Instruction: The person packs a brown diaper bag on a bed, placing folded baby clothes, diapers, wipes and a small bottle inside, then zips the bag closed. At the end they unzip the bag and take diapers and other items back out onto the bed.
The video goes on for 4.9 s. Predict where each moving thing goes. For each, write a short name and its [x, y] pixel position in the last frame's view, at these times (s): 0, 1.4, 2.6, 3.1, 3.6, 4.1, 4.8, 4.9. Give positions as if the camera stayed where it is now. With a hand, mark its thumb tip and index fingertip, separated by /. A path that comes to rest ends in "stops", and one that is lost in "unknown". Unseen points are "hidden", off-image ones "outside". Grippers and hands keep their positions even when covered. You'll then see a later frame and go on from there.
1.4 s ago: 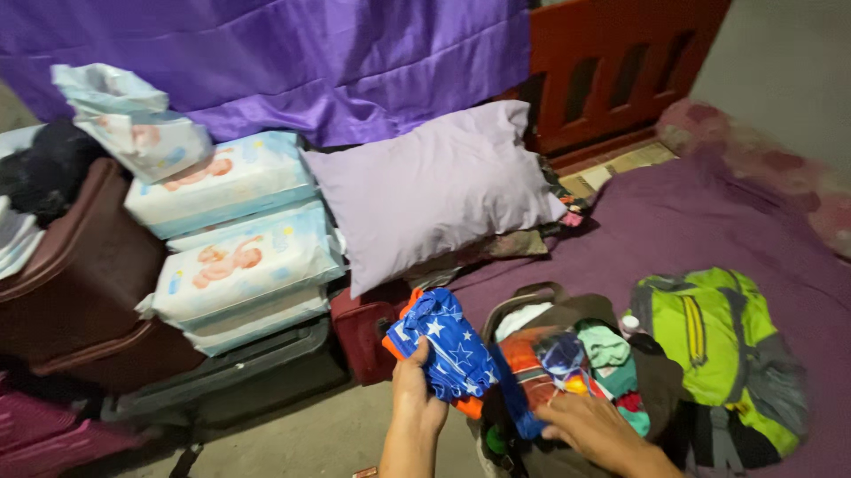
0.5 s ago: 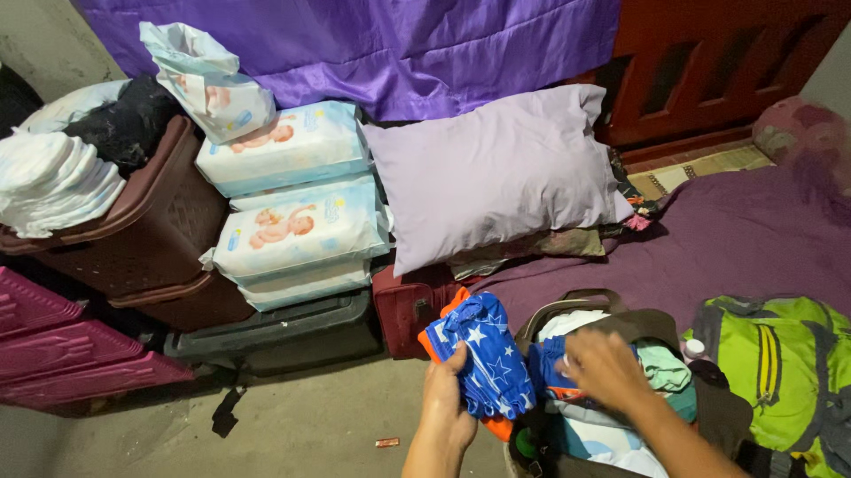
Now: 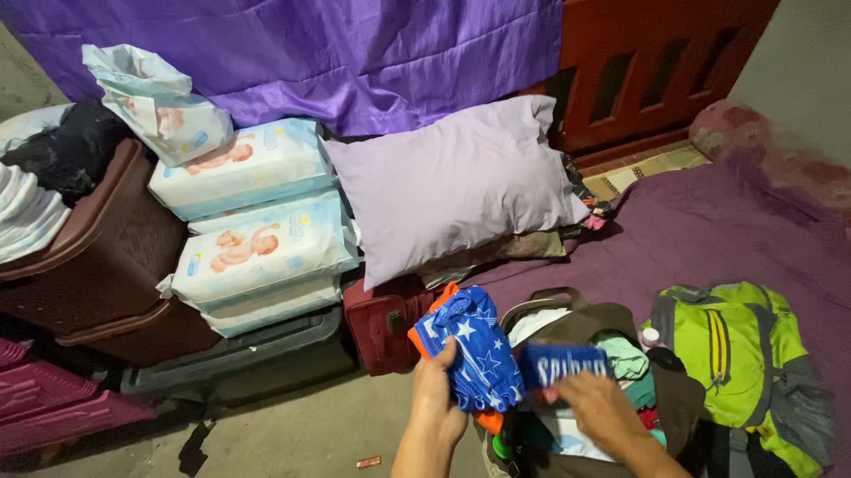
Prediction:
blue star-print baby shorts: [472, 349] [532, 305] [599, 335] [567, 324] [579, 337] [547, 374] [557, 385] [552, 390]
orange baby garment: [428, 332] [489, 309] [459, 335] [453, 344] [470, 350] [512, 386] [494, 379] [501, 319]
navy and red Spider-Man garment: [564, 368] [558, 422] stops
left hand: [450, 334]/[461, 318] [462, 296]/[489, 278] [416, 313]/[446, 298] [410, 323]/[438, 308] [437, 325]/[453, 310] [518, 342]/[508, 333] [515, 370]/[493, 335] [529, 373]/[510, 330]
right hand: [580, 401]/[554, 382] [530, 318]/[535, 300] [612, 313]/[606, 296] [594, 306]/[599, 288] [583, 316]/[584, 299] [541, 387]/[522, 363] [568, 358]/[530, 342] [557, 358]/[519, 349]

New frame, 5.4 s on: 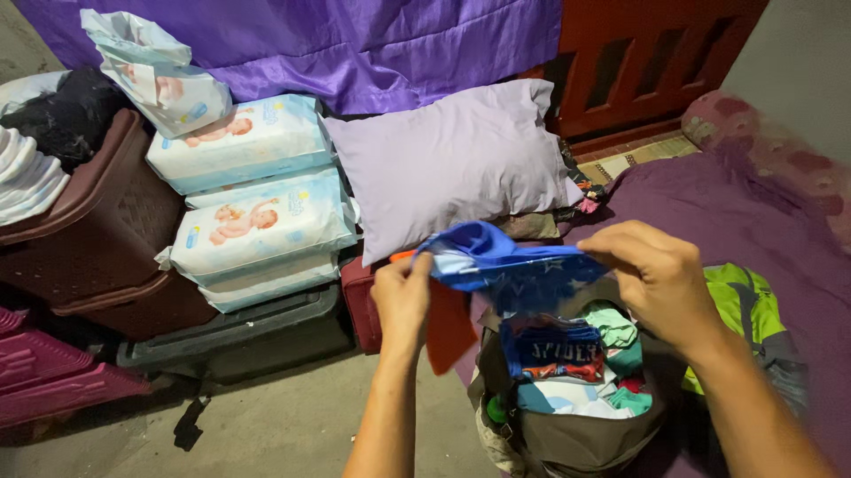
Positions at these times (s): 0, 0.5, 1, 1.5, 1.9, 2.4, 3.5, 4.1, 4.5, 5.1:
blue star-print baby shorts: [512, 270] [526, 331] [527, 319] [564, 283] [557, 279] [542, 300] [570, 333] [582, 371] [546, 343] [551, 343]
orange baby garment: [447, 325] [426, 304] [475, 309] [502, 250] [489, 250] [481, 354] [433, 337] [482, 331] [467, 348] [495, 309]
left hand: [426, 256]/[425, 269] [400, 244]/[409, 257] [515, 247]/[491, 257] [551, 325]/[538, 263] [525, 270]/[529, 259] [490, 237]/[499, 252] [532, 325]/[512, 302] [508, 284]/[490, 274] [477, 288]/[467, 286] [474, 274]/[488, 263]
right hand: [613, 264]/[588, 242] [600, 295]/[567, 285] [547, 273]/[535, 260] [573, 229]/[559, 220] [599, 214]/[590, 204] [576, 276]/[577, 202] [580, 332]/[557, 289] [562, 364]/[555, 359] [552, 333]/[555, 309] [534, 345]/[538, 324]

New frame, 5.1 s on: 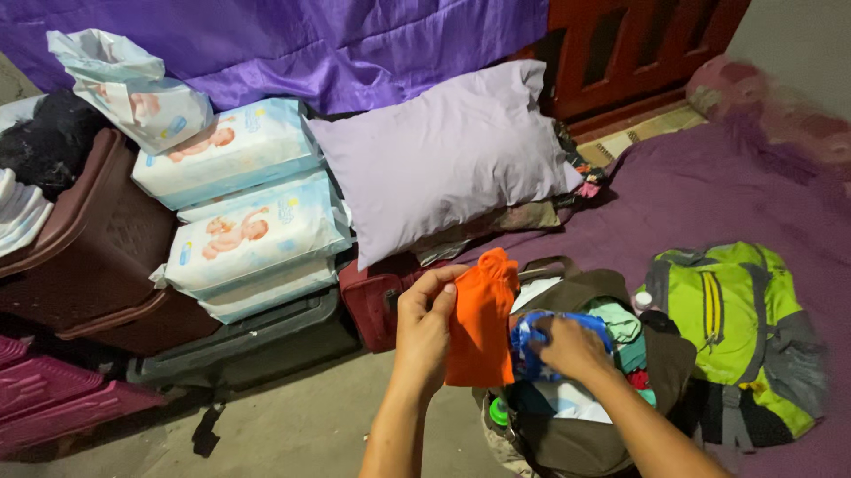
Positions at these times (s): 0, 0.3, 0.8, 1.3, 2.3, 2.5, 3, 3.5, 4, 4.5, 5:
blue star-print baby shorts: [548, 345] [493, 355] [493, 355] [493, 355] [635, 269] [595, 269] [683, 327] [698, 332] [775, 349] [756, 345] hidden
orange baby garment: [481, 321] [506, 320] [563, 312] [545, 331] [661, 247] [600, 292] [587, 349] [584, 342] [650, 374] [639, 381] [612, 368]
brown diaper bag: [585, 378] [585, 378] [585, 378] [585, 378] [585, 378] [585, 378] [569, 364] [577, 376] [578, 380] [567, 377] [563, 360]
left hand: [456, 286]/[471, 273] [468, 276]/[484, 264] [456, 284]/[456, 260] [460, 304]/[465, 291] [513, 333]/[519, 342] [540, 302]/[575, 323] [575, 364]/[583, 355] [573, 356]/[575, 350] [644, 388]/[607, 365] [644, 415]/[661, 387] [601, 406]/[623, 388]
right hand: [533, 343]/[537, 320] [544, 307]/[521, 294] [571, 301]/[564, 280] [559, 386]/[538, 339] [615, 286]/[615, 288] [629, 344]/[607, 307] [642, 393]/[656, 350] [626, 395]/[639, 395] [694, 390]/[714, 396] [696, 379]/[709, 379] [658, 347]/[676, 351]

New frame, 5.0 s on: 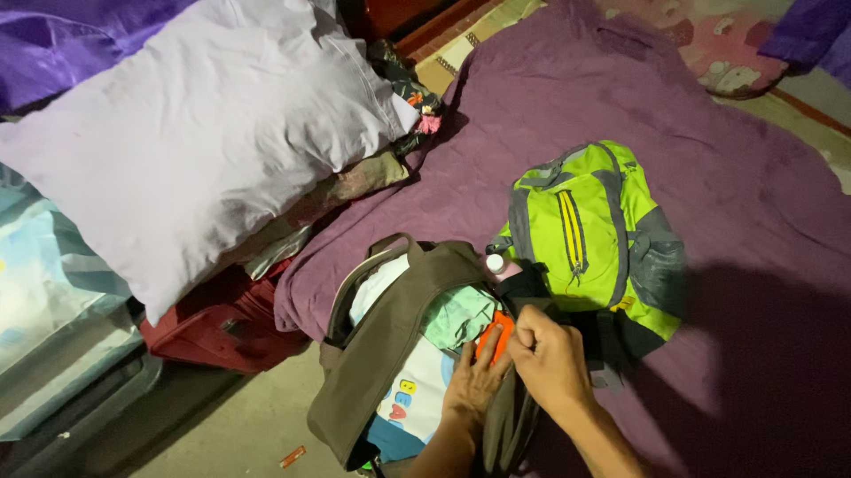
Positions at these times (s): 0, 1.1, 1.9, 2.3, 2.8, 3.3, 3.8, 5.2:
orange baby garment: [496, 337] hidden hidden hidden hidden hidden [466, 326] [466, 326]
small white cloth with green trim: hidden hidden outside outside outside outside [445, 384] [369, 410]
brown diaper bag: [428, 365] [425, 379] [443, 373] [443, 373] [443, 373] [443, 373] [443, 373] [449, 358]
left hand: [489, 388]/[510, 358] [439, 381]/[457, 357] outside outside outside [390, 460]/[389, 406] [215, 407]/[225, 367] [372, 415]/[374, 404]
right hand: [518, 335]/[536, 339] [524, 336]/[557, 355] outside outside outside [670, 391]/[663, 343] [448, 408]/[443, 380] [436, 442]/[443, 427]

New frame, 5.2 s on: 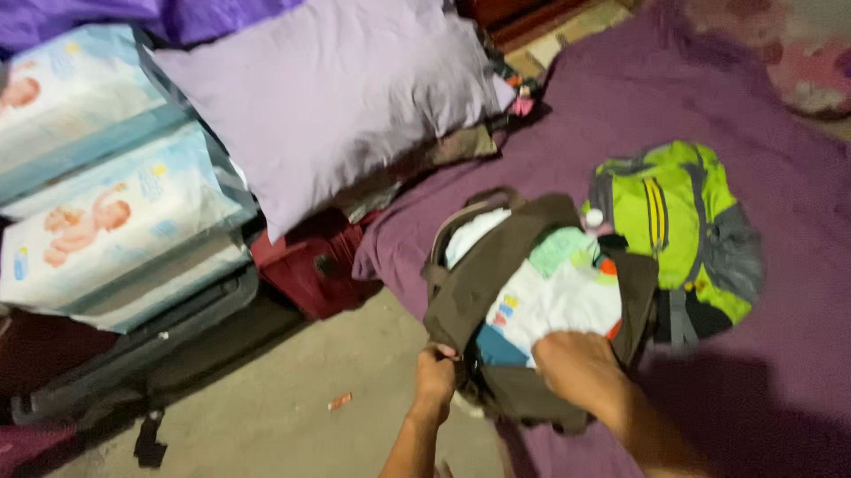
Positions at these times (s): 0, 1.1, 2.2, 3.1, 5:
brown diaper bag: [539, 312] [533, 302] [530, 291] [531, 291] [544, 255]
left hand: [451, 359]/[452, 350] [465, 366]/[456, 359] [467, 351]/[465, 357] [467, 368]/[457, 364] [279, 256]/[278, 261]
right hand: [539, 372]/[544, 362] [490, 341]/[479, 341] [471, 345]/[469, 335] [535, 274]/[548, 273] [456, 295]/[453, 249]

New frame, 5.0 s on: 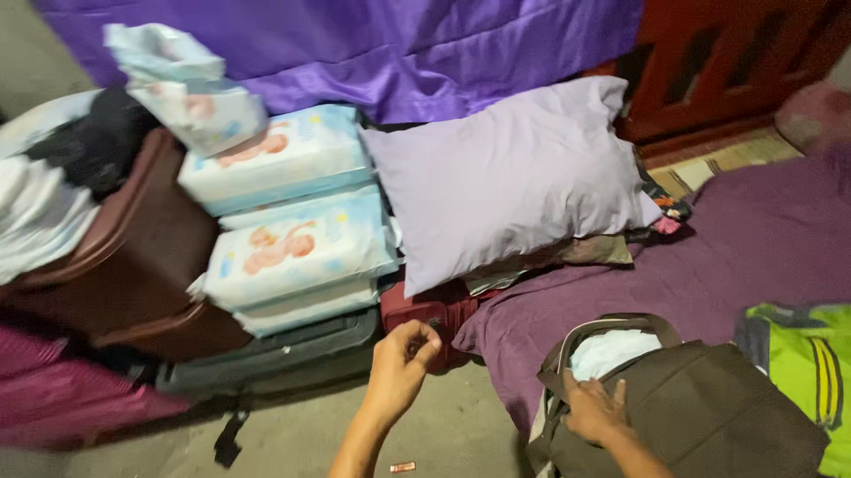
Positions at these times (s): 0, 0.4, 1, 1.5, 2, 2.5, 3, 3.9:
brown diaper bag: [678, 412] [650, 422] [654, 427] [643, 419] [662, 432] [667, 439] [666, 443] [657, 438]
left hand: [435, 342]/[431, 345] [505, 350]/[501, 351] [539, 364]/[540, 365] [538, 432]/[536, 426] [541, 429]/[546, 440] [530, 434]/[533, 438] [530, 424]/[531, 433] [525, 417]/[530, 425]
right hand: [566, 420]/[571, 369] [755, 365]/[769, 342] [715, 330]/[724, 302] [615, 366]/[618, 342] [615, 361]/[609, 319] [613, 358]/[609, 323] [590, 388]/[574, 377] [538, 435]/[536, 413]

